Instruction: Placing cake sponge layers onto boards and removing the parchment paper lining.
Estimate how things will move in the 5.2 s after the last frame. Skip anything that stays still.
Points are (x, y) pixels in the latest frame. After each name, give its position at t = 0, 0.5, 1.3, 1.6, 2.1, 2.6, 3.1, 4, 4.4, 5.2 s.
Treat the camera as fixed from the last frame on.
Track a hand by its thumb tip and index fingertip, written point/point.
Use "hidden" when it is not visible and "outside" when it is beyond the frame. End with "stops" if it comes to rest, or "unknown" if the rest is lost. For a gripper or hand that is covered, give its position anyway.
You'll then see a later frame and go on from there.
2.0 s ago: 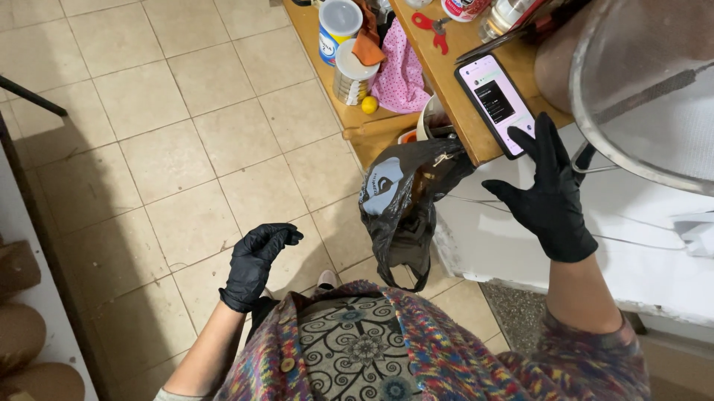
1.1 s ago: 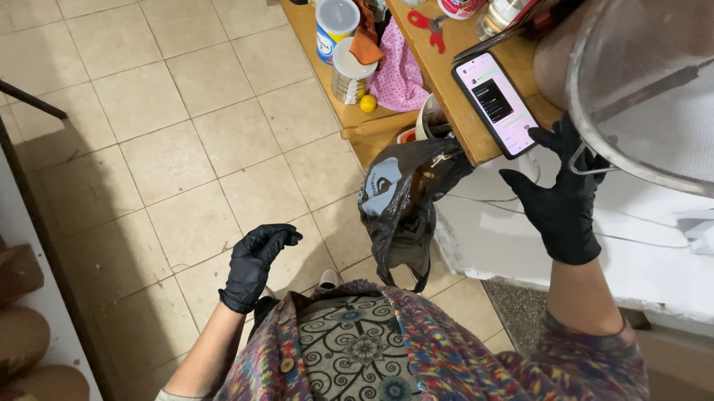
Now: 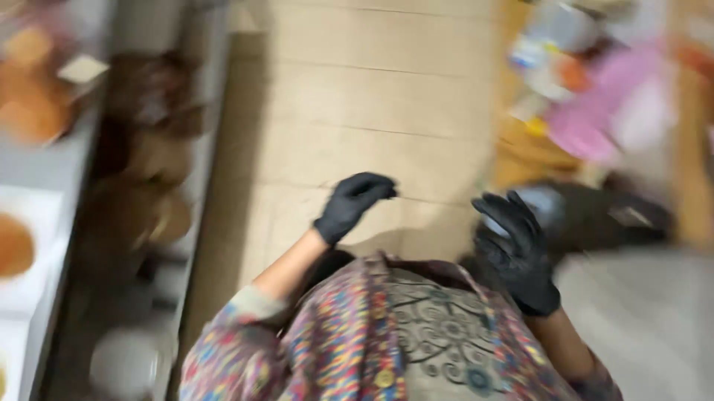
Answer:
round brown parchment liner: (28, 102) (28, 102) (28, 102) (23, 98) (49, 120) (73, 138) (245, 200) (515, 227) (539, 211) hidden
black plastic bag with blue logo: (580, 217) (580, 217) (580, 217) (580, 217) (580, 217) (580, 217) (580, 217) (565, 227) (572, 233) hidden
left hand: (385, 191)/(392, 186) (205, 215)/(215, 205) (15, 184)/(23, 176) outside outside (9, 134)/(7, 130) (245, 171)/(244, 169) (477, 285)/(497, 279) (510, 286)/(527, 281) (165, 206)/(164, 192)
right hand: (473, 245)/(482, 210) (310, 213)/(297, 191) (77, 133)/(72, 84) (15, 99)/outside (37, 110)/(18, 71) (38, 137)/(24, 118) (227, 195)/(226, 175) (559, 217)/(564, 203) (522, 202)/(546, 185) (216, 194)/(202, 161)

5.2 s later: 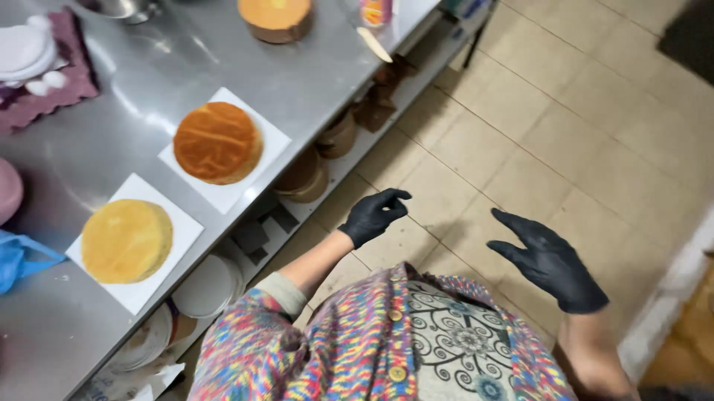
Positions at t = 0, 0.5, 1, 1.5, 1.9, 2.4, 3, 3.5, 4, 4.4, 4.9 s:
golden sponge cake with paper-lined sides: (274, 16) (274, 16) (274, 16) (274, 16) (284, 11) (292, 24) (302, 54) outside (382, 6) stops
long knife with cream handle: (364, 32) (364, 32) (355, 30) outside outside stops
open can of peaches: (376, 11) (376, 11) (377, 3) outside outside stops
left hand: (404, 213)/(408, 200) (372, 123)/(368, 112) (383, 62)/(379, 55) outside outside (251, 15)/(262, 34) (261, 52)/(264, 56) outside (276, 12)/outside (388, 99)/(391, 72) (395, 118)/(394, 86)
right hand: (494, 247)/(498, 211) (424, 118)/(423, 94) outside outside outside outside/(320, 7) (336, 28)/(332, 35) outside outside (410, 27)/(407, 49) (417, 123)/(418, 136)

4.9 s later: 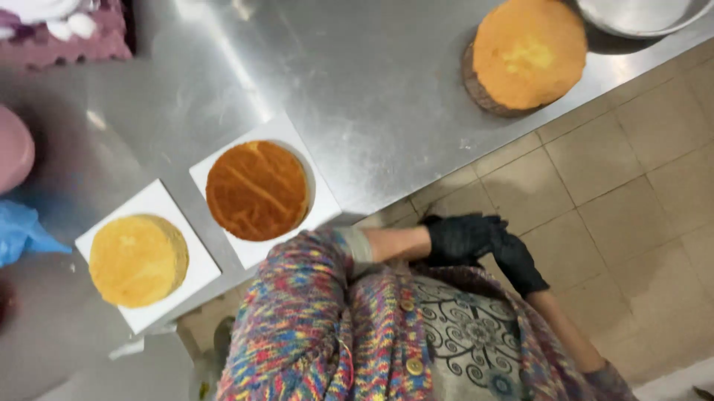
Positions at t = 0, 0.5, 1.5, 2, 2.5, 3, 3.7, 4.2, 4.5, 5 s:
golden sponge cake with paper-lined sides: (528, 53) (528, 53) (528, 53) (528, 53) (523, 53) (520, 62) (528, 73) stops
left hand: (473, 234)/(490, 197) (450, 123)/(448, 80) (434, 206)/(437, 169) (472, 161)/(476, 146) (457, 27)/(459, 55) (503, 28)/(494, 10) (542, 34)/(538, 21) (548, 43)/(547, 28) (532, 63)/(529, 29) (521, 57)/(520, 34)
right hand: (493, 233)/(487, 237) (527, 286)/(495, 284) (505, 269)/(482, 265) (567, 222)/(543, 215) (608, 32)/(572, 44) (582, 40)/(568, 24) (579, 36)/(564, 32) (566, 39)/(568, 30) (555, 24)/(546, 23) (543, 58)/(559, 50)

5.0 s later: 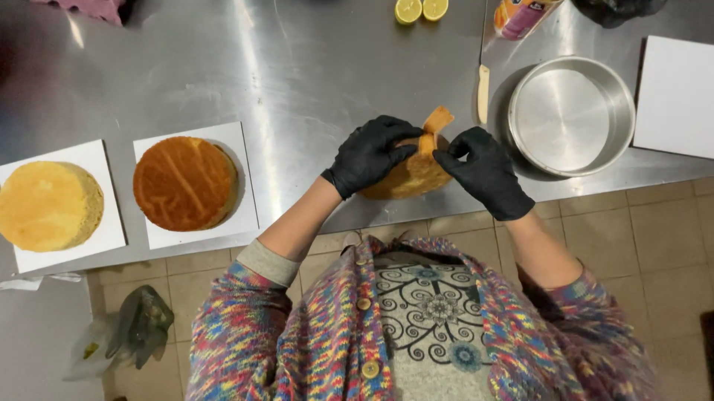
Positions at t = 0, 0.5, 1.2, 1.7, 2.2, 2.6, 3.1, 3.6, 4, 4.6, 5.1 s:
golden sponge cake with paper-lined sides: (408, 169) (423, 164) (405, 157) (404, 143) hidden hidden hidden hidden hidden hidden hidden
left hand: (412, 150)/(419, 131) (423, 161)/(425, 143) (395, 130)/(389, 110) (488, 172)/(495, 153) outside outside outside outside outside outside outside
right hand: (441, 156)/(457, 155) (461, 149)/(466, 144) (438, 124)/(427, 131) (518, 241)/(500, 231) outside outside outside outside outside outside outside

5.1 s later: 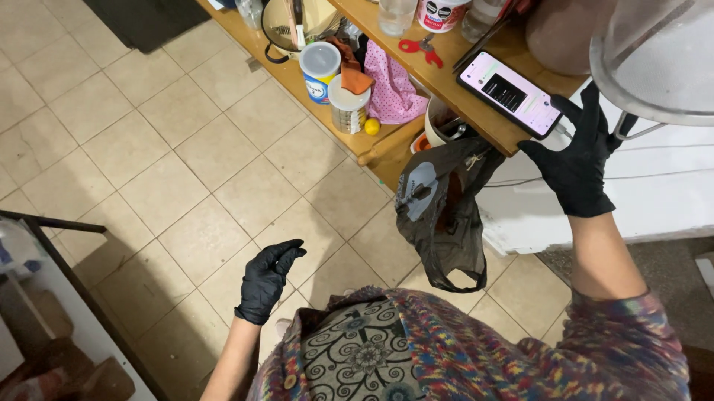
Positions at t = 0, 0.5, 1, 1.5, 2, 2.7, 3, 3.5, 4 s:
left hand: (294, 255)/(297, 242) (293, 257)/(297, 245) (277, 252)/(275, 238) (283, 255)/(276, 239) (274, 255)/(276, 242) (243, 260)/(266, 293) (234, 260)/(261, 292) (254, 256)/(272, 272) (270, 261)/(278, 268)

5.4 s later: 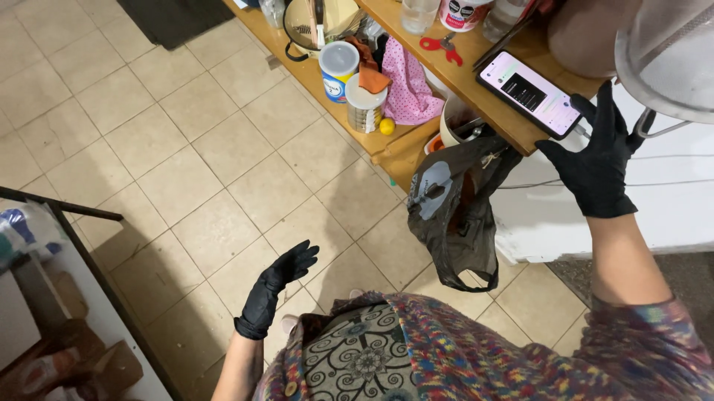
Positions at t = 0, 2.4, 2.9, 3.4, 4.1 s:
left hand: (270, 268)/(308, 242) outside outside outside outside
right hand: (537, 149)/(608, 91) (213, 210)/(209, 201) outside outside outside

